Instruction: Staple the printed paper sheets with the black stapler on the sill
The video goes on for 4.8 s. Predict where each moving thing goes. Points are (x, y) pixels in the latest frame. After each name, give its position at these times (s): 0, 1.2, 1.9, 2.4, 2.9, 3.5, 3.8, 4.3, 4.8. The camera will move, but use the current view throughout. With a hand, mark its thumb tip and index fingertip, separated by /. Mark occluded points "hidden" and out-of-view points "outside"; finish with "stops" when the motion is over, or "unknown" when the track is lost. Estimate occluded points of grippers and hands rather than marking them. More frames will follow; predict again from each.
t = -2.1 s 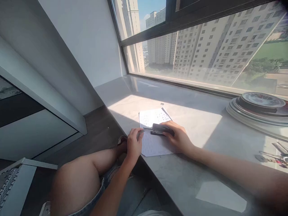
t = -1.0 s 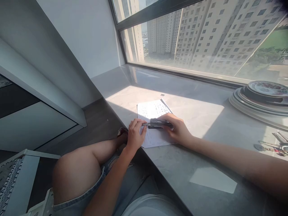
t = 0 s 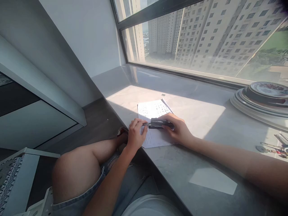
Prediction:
black stapler: (161, 124) (159, 123) (182, 117) (182, 117) (182, 117) (182, 117) (169, 125) (163, 124) (165, 125)
printed paper sheets: (155, 124) (155, 124) (155, 124) (153, 126) (137, 137) (158, 131) (158, 127) stops
left hand: (146, 125)/(148, 124) (144, 126)/(145, 119) (137, 126)/(139, 122) (135, 125)/(135, 121) (128, 122)/(126, 119) (155, 135)/(156, 126) (153, 135)/(155, 126) (151, 133)/(154, 125) (151, 132)/(154, 125)
right hand: (164, 125)/(159, 122) (163, 125)/(158, 121) (174, 101)/(173, 100) (145, 106)/(143, 101) (134, 113)/(133, 105) (152, 103)/(150, 100) (168, 115)/(168, 117) (165, 123)/(163, 123) (165, 125)/(162, 120)

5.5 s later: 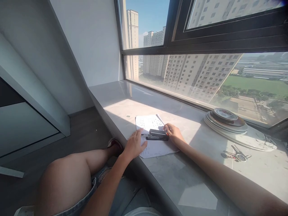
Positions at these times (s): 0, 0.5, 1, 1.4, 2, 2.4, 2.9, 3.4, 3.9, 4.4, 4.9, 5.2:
left hand: (146, 141)/(145, 130) (145, 137)/(142, 128) (145, 132)/(144, 133) (146, 133)/(148, 135) (153, 137)/(148, 135) (157, 143)/(153, 140) (127, 124)/(129, 124) (127, 123)/(130, 123) (128, 125)/(130, 124) (137, 126)/(139, 128) (145, 131)/(147, 130) (146, 132)/(149, 131)
right hand: (165, 124)/(164, 130) (160, 136)/(157, 132) (162, 141)/(153, 140) (161, 144)/(153, 144) (158, 135)/(158, 128) (156, 147)/(150, 147) (168, 125)/(170, 128) (169, 126)/(168, 125) (160, 109)/(158, 111) (157, 133)/(158, 128) (157, 136)/(156, 133) (157, 136)/(157, 133)

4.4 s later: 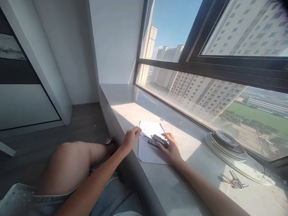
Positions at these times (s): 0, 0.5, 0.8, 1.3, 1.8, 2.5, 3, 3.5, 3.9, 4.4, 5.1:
black stapler: (159, 142) (160, 141) (162, 141) (164, 140) (168, 140) (170, 137) (141, 141) (141, 141) (141, 141) (141, 141) (185, 135)
printed paper sheets: (153, 143) (153, 143) (153, 143) (153, 143) (153, 143) (153, 143) (164, 141) (145, 136) (152, 142) (159, 143) (160, 142)
left hand: (141, 130)/(143, 132) (149, 136)/(150, 135) (148, 138)/(152, 137) (149, 139)/(151, 137) (146, 141)/(147, 135) (137, 131)/(139, 128) (135, 133)/(138, 132) (131, 131)/(134, 127) (135, 133)/(140, 132) (152, 147)/(153, 140) (152, 146)/(154, 140)
right hand: (160, 140)/(162, 136) (159, 143)/(159, 140) (159, 143)/(159, 141) (159, 144)/(159, 140) (160, 144)/(159, 141) (163, 144)/(167, 143) (158, 124)/(159, 120) (139, 122)/(140, 117) (148, 125)/(149, 119) (163, 122)/(160, 122) (182, 140)/(185, 139)

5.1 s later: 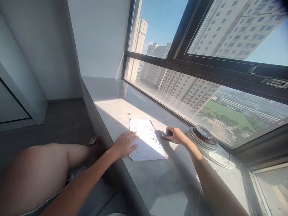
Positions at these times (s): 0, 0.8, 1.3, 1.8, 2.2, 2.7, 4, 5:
black stapler: (167, 134) (173, 137) (166, 138) (167, 138) (167, 139) (167, 139) (175, 140) (170, 136)
right hand: (166, 136)/(169, 135) (160, 131)/(165, 142) (160, 130)/(164, 139) unknown

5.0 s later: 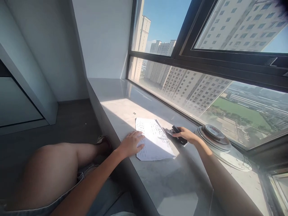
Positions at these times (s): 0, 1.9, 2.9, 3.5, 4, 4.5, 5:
black stapler: (179, 136) (152, 141) (150, 139) (153, 139) stops
left hand: (144, 144)/(146, 138) (144, 147)/(142, 129) (142, 130)/(143, 134) (147, 139)/(145, 141) (150, 140)/(147, 141) (137, 137)/(139, 138) (136, 136)/(138, 138)
right hand: (172, 134)/(175, 133) (161, 148)/(153, 143) (156, 142)/(146, 139) (151, 139)/(150, 134) (147, 139)/(148, 140) (159, 116)/(160, 117) unknown

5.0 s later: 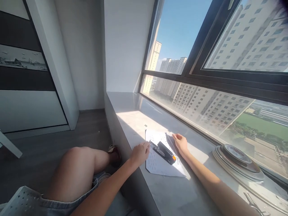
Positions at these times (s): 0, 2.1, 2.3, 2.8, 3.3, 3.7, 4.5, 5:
left hand: (148, 148)/(150, 150) (153, 138)/(154, 136) (153, 139)/(153, 141) (153, 141)/(153, 143) (157, 142)/(153, 143) (150, 143)/(149, 136) (145, 136)/(147, 132) (145, 137)/(148, 133)

